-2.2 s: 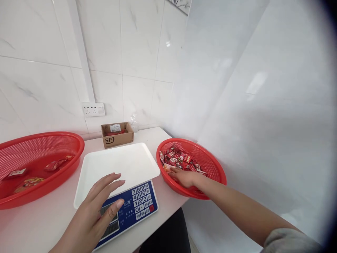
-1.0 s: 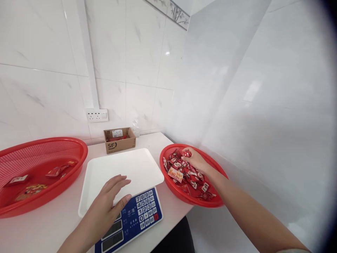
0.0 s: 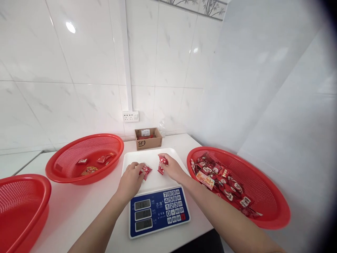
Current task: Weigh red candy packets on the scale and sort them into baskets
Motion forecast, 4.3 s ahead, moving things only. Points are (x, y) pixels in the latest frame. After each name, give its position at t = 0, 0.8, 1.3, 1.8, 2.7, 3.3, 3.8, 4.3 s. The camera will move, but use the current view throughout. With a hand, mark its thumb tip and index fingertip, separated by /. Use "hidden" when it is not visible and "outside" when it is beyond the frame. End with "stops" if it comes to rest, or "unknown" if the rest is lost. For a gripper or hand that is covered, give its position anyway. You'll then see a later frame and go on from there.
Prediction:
bunch of dark red candy packets: hidden hidden hidden (229, 184) (215, 160) (167, 164) (158, 181) (163, 171)
left hand: (143, 171)/(146, 166) (162, 186)/(163, 175) (153, 192)/(158, 182) (138, 195)/(140, 186) (140, 200)/(142, 189) (140, 204)/(144, 194) (150, 203)/(155, 190) (155, 187)/(157, 176)
right hand: (160, 164)/(158, 156) (159, 163)/(156, 155) (197, 162)/(193, 156) (225, 182)/(227, 182) (219, 159)/(218, 158) (167, 161)/(164, 157) (159, 186)/(152, 175) (171, 179)/(161, 176)

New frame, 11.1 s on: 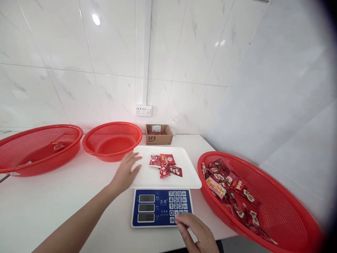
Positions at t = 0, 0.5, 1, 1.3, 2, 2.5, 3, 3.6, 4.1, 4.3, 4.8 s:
bunch of red and white candy packets: (161, 166) (165, 168) (166, 166) (166, 165) (167, 164) (165, 163) (159, 169) (145, 160) (157, 171) (157, 165) (163, 167)
left hand: (138, 165)/(141, 156) (154, 161)/(156, 162) (123, 152)/(121, 147) (112, 157)/(110, 152) (169, 184)/(175, 176) (163, 160)/(164, 156) (166, 162)/(161, 165) (146, 154)/(146, 149) (164, 161)/(163, 166) (160, 156)/(159, 160) (161, 157)/(163, 160)

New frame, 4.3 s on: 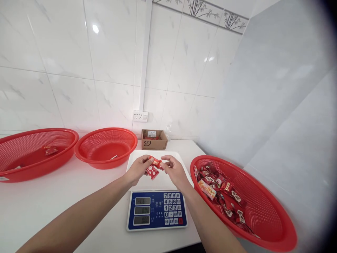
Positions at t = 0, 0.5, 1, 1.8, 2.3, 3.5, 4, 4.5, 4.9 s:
bunch of red and white candy packets: (153, 167) (159, 169) (158, 166) (159, 167) (159, 164) (138, 153) (106, 152) stops
left hand: (157, 158)/(155, 163) (157, 159)/(159, 162) (158, 158)/(156, 162) (159, 157)/(159, 159) (154, 156)/(154, 157) (140, 147)/(139, 150) (128, 159)/(126, 151) (156, 185)/(154, 182) (155, 187)/(153, 184)
right hand: (161, 162)/(161, 159) (158, 165)/(157, 160) (158, 168)/(157, 156) (161, 163)/(165, 152) (163, 160)/(166, 152) (176, 169)/(175, 162) (216, 208)/(205, 186) (218, 194)/(214, 186) (206, 183)/(205, 176)

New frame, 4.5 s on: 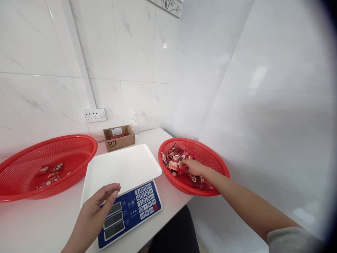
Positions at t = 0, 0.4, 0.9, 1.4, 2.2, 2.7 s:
handful of red candy packets: hidden hidden hidden (189, 163) (188, 145) (131, 165)
left hand: (118, 191)/(119, 187) (116, 195)/(118, 190) (119, 196)/(120, 192) (114, 199)/(117, 194) (119, 198)/(123, 193) (122, 194)/(126, 176)
right hand: (183, 170)/(180, 164) (174, 164)/(173, 158) (179, 161)/(179, 161) (184, 166)/(184, 160) (184, 148)/(182, 142) (126, 162)/(126, 157)

